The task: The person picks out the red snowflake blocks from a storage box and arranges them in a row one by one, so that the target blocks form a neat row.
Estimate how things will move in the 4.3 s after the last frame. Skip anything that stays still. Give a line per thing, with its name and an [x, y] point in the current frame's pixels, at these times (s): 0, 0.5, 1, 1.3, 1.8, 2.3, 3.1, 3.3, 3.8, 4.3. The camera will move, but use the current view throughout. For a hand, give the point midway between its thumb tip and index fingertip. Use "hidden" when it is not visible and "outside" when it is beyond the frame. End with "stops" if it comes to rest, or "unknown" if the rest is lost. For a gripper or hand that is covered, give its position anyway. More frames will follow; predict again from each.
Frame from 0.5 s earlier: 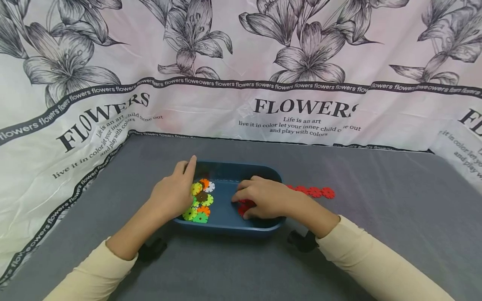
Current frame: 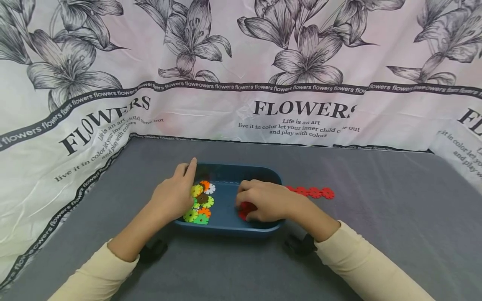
red snowflake block: [246, 210] [245, 213] [243, 202] [243, 201] [251, 196] [265, 191] [303, 189] [315, 188] [344, 191] [342, 193]
right hand: [246, 214] [248, 211] [245, 197] [246, 195] [255, 193] [272, 187] [307, 185] [319, 184] [345, 188] [343, 195]

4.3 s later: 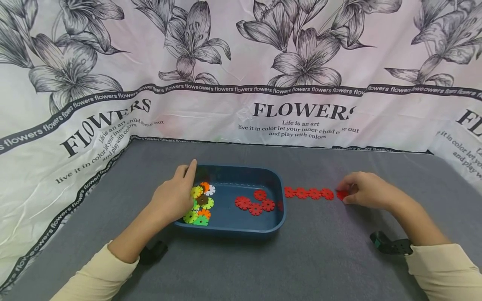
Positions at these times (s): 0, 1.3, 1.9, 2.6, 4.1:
red snowflake block: [242, 202] [242, 202] [242, 202] [243, 205] [246, 193]
right hand: [343, 196] [336, 193] [280, 181] [244, 210] [249, 193]

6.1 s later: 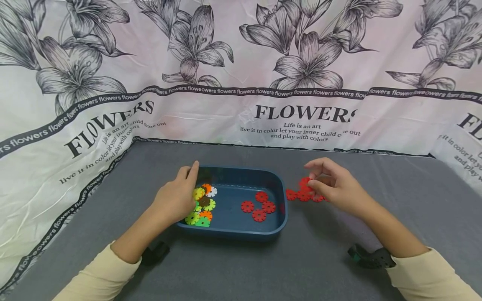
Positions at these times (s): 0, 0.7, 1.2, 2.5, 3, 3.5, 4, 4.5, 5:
red snowflake block: [307, 184] [351, 189] [360, 192] [354, 198] stops
red snowflake block: [259, 216] [259, 216] [259, 216] [259, 216] [259, 216] [259, 216] [259, 216] [259, 216] [252, 222]
right hand: [309, 176] [351, 179] [359, 185] [356, 199] [355, 199] [346, 189] [270, 197] [261, 218] [254, 224]

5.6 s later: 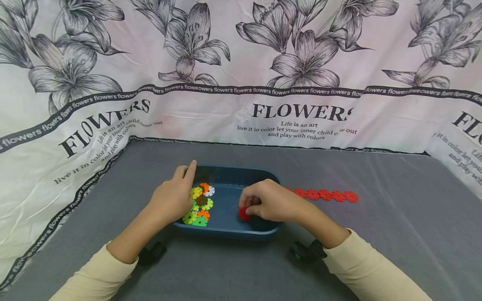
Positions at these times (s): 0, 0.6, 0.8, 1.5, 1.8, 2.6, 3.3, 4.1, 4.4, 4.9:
red snowflake block: [246, 214] [251, 204] [255, 201] [265, 198] [285, 193] [316, 194] [359, 189] [365, 197] stops
right hand: [247, 211] [253, 201] [259, 198] [271, 195] [287, 188] [319, 191] [358, 183] [365, 190] [366, 192] [362, 195]

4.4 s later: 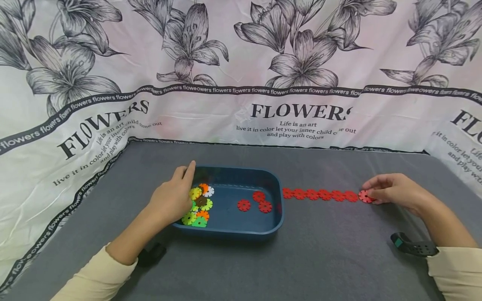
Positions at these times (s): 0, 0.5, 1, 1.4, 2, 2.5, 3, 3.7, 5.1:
red snowflake block: [244, 205] [244, 205] [244, 205] [244, 205] [244, 205] [244, 205] [244, 206] [244, 209] [238, 196]
right hand: [365, 191] [362, 194] [361, 196] [360, 195] [351, 188] [265, 195] [246, 208] [244, 211] [242, 193]

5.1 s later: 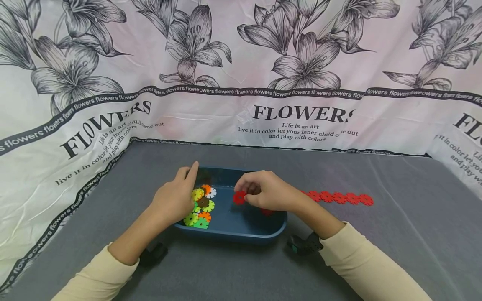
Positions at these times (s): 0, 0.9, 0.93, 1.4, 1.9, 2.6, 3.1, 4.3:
red snowflake block: [240, 197] [266, 186] [268, 186] [296, 183] [323, 185] [385, 196] [383, 198] [379, 200]
right hand: [244, 194] [270, 183] [271, 183] [298, 182] [326, 181] [381, 192] stops

